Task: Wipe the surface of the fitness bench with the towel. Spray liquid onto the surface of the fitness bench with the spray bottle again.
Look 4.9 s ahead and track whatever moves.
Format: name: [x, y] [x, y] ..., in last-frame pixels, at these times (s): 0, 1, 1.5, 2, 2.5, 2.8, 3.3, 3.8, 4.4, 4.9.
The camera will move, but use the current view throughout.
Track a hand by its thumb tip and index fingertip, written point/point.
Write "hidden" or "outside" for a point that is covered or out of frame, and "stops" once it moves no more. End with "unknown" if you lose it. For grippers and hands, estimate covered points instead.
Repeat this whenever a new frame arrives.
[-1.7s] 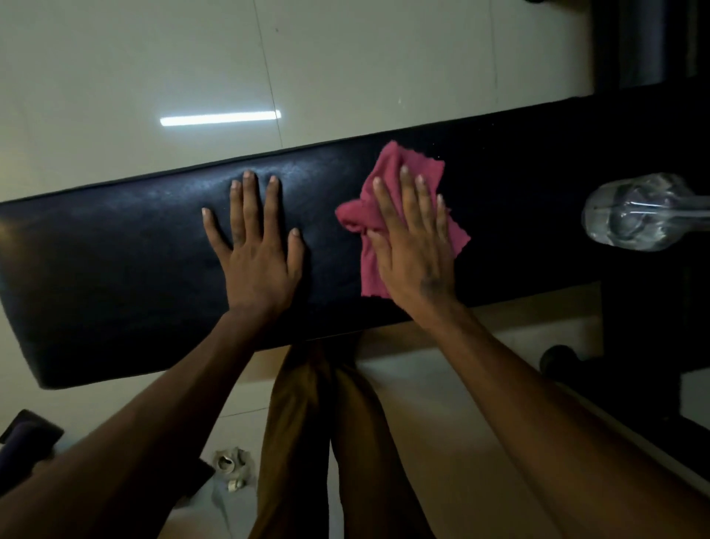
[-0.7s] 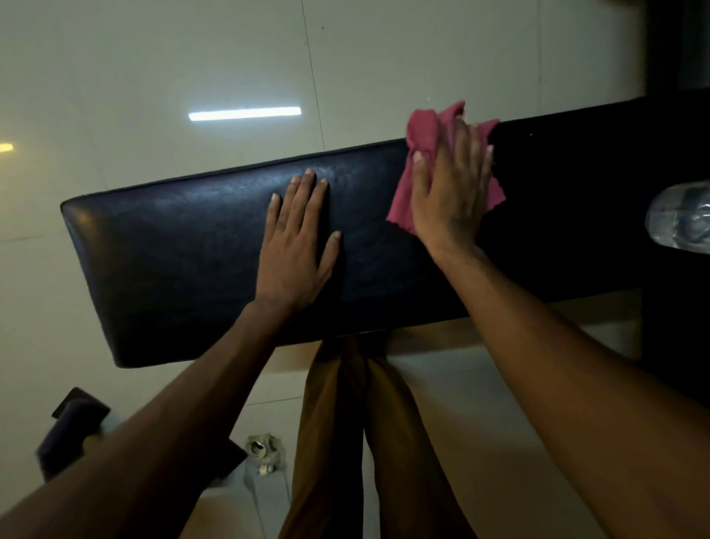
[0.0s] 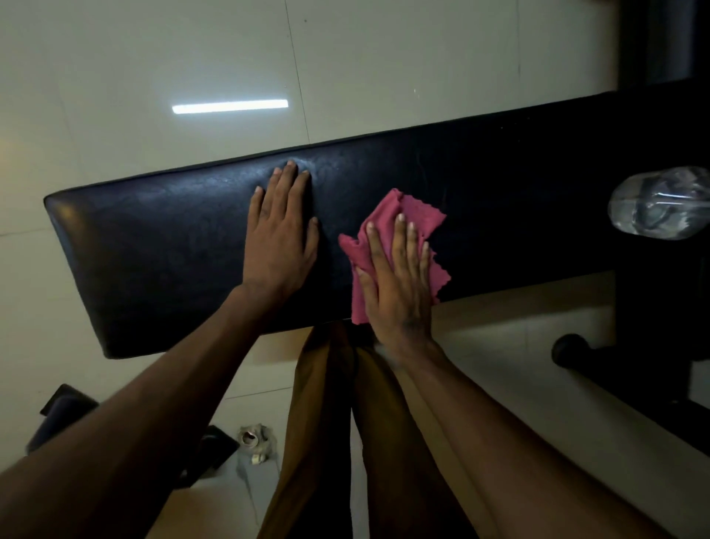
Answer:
pink towel: [396, 250] [370, 263] stops
clear spray bottle with white and red trigger: [668, 203] outside outside [660, 286] outside outside outside outside outside outside
left hand: [312, 218]/[299, 168] [505, 221]/[475, 173] [490, 215]/[468, 168] [487, 220]/[466, 172] [517, 213]/[499, 163] [571, 209]/[564, 154] [592, 213]/[586, 150] [631, 220]/[644, 157] [603, 242]/[630, 182] [549, 251]/[551, 194]
right hand: [363, 266]/[377, 226] outside [703, 128]/[689, 146] [586, 223]/[589, 253] [657, 228]/[679, 253] [699, 241]/[694, 242] outside outside outside [687, 288]/[691, 307]

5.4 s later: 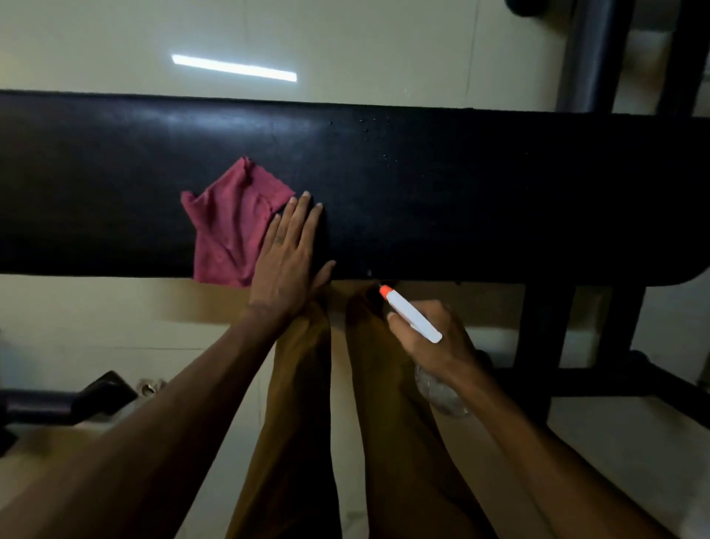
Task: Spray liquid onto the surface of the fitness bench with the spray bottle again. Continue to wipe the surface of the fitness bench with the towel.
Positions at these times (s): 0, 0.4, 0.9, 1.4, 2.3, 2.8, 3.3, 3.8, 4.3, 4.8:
pink towel: [234, 222] [230, 222] [232, 219] [250, 238] [250, 238] [250, 238] [249, 236] [272, 244] [338, 171] [360, 169]
clear spray bottle with white and red trigger: [430, 356] [394, 320] [390, 298] [306, 202] [40, 177] [59, 173] stops
left hand: [330, 258]/[310, 202] [302, 258]/[277, 198] [295, 251]/[283, 194] [198, 226]/[176, 183] [114, 262]/[64, 229] [154, 286]/[129, 256] [193, 237]/[167, 197] [237, 213]/[238, 201] [273, 114]/[265, 96] [252, 161]/[227, 112]
right hand: [393, 315]/[411, 339] [356, 269]/[366, 291] [360, 258]/[360, 272] [260, 171]/[264, 169] outside [167, 192]/[164, 165] [229, 233]/[237, 201] [253, 238]/[256, 217] [360, 124]/[373, 89] [302, 166]/[305, 118]

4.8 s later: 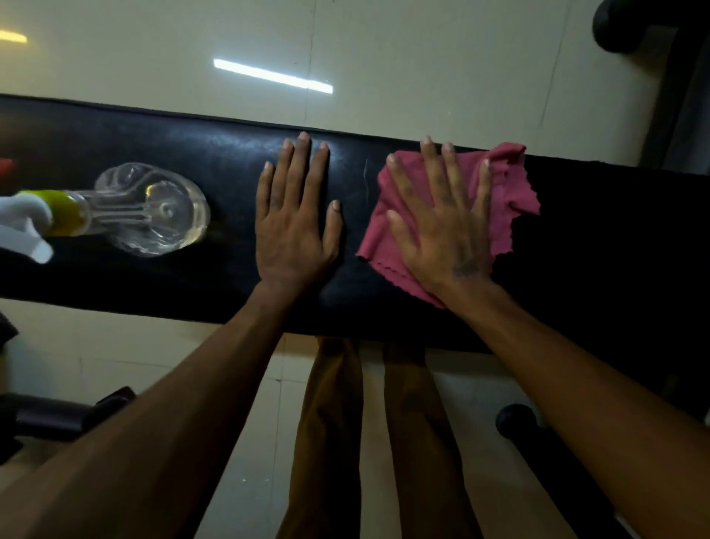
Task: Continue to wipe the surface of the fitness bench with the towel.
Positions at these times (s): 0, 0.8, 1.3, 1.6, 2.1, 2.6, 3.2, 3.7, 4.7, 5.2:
pink towel: [449, 217] [502, 216] [633, 223] [580, 202] [706, 206] outside outside outside [699, 304] [657, 279]
left hand: [332, 201]/[313, 144] [330, 200]/[313, 143] [344, 192]/[325, 138] [479, 219]/[486, 165] [601, 239]/[614, 183] [622, 229]/[629, 168] [621, 229]/[629, 169] [623, 232]/[631, 170] [617, 233]/[625, 174] [400, 247]/[394, 190]
right hand: [391, 212]/[402, 157] [470, 187]/[500, 147] [634, 177]/[655, 160] [538, 207]/[543, 164] [682, 204]/[682, 167] outside outside [707, 302]/outside [677, 298]/[700, 260] [635, 259]/[659, 226]

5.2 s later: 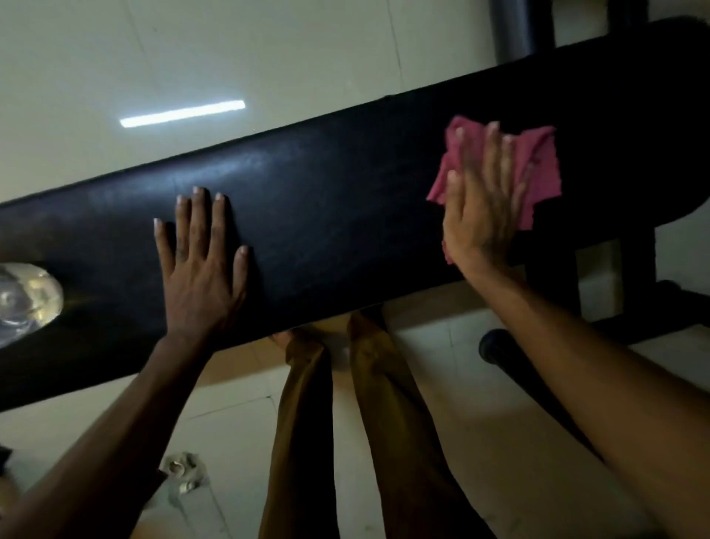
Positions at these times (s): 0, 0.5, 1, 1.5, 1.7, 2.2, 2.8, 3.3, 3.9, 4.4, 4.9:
pink towel: [497, 178] [360, 184] [248, 290] [469, 250] [452, 253] [662, 131] [564, 103] [438, 130] [263, 271] [198, 291] [249, 289]
left hand: [242, 246]/[212, 198] [171, 268]/[133, 225] [137, 291]/[91, 255] [251, 290]/[232, 242] [296, 280]/[282, 230] [415, 224]/[403, 173] [411, 227]/[405, 176] [287, 302]/[273, 255] [155, 338]/[117, 303] [131, 352]/[97, 309] [132, 354]/[94, 309]
right hand: [454, 170]/[465, 131] [320, 199]/[319, 155] [221, 336]/[189, 304] [446, 246]/[473, 226] [426, 259]/[442, 223] [669, 78]/[697, 49] [508, 99]/[510, 62] [388, 131]/[388, 89] [208, 289]/[207, 246] [157, 327]/[135, 287] [252, 338]/[198, 313]

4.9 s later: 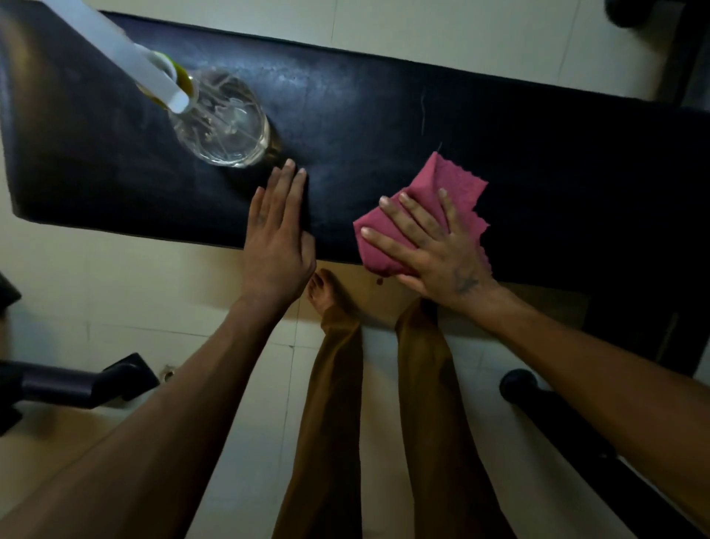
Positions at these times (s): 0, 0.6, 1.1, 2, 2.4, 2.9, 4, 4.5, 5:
pink towel: [427, 219] [561, 248] [628, 199] [528, 125] [488, 173] [462, 215] [436, 185] [435, 189] [452, 164]
left hand: [300, 231]/[295, 172] [361, 217]/[358, 161] [420, 206]/[415, 152] [435, 205]/[417, 153] [373, 202]/[364, 150] [421, 197]/[402, 168] [396, 139]/[387, 129] [410, 179]/[375, 139] [416, 177]/[377, 123]
right hand: [394, 268]/[372, 220] [513, 277]/[522, 229] [597, 183]/[628, 148] [483, 136]/[482, 91] [444, 194]/[448, 149] [514, 203]/[518, 177] [497, 168]/[506, 165] [478, 202]/[485, 185] [512, 161]/[508, 131]

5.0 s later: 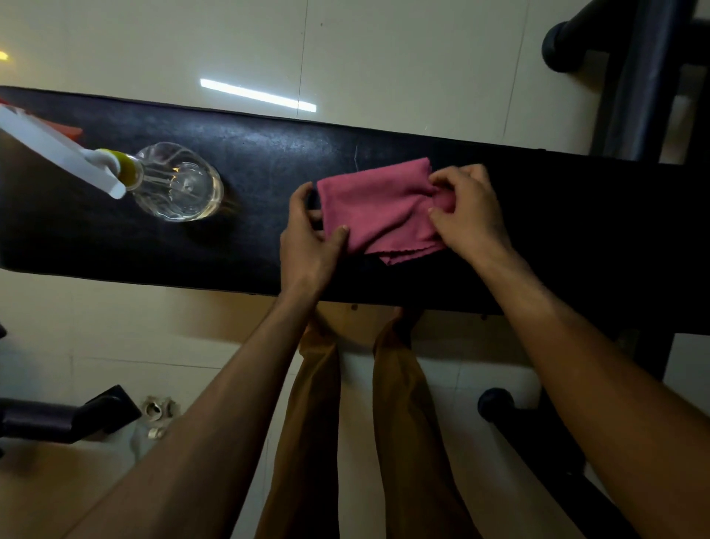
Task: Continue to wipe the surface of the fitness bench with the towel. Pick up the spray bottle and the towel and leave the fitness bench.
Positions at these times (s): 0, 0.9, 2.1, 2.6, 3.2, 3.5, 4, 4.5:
pink towel: [382, 211] [369, 217] [368, 285] outside hidden hidden outside outside
clear spray bottle with white and red trigger: [146, 176] [146, 176] [155, 270] outside hidden outside outside outside
left hand: [349, 225]/[313, 180] [210, 230]/[151, 216] [169, 290]/[112, 257] outside unknown
right hand: [434, 207]/[429, 181] [380, 231]/[380, 202] [389, 266]/[359, 254] outside unknown

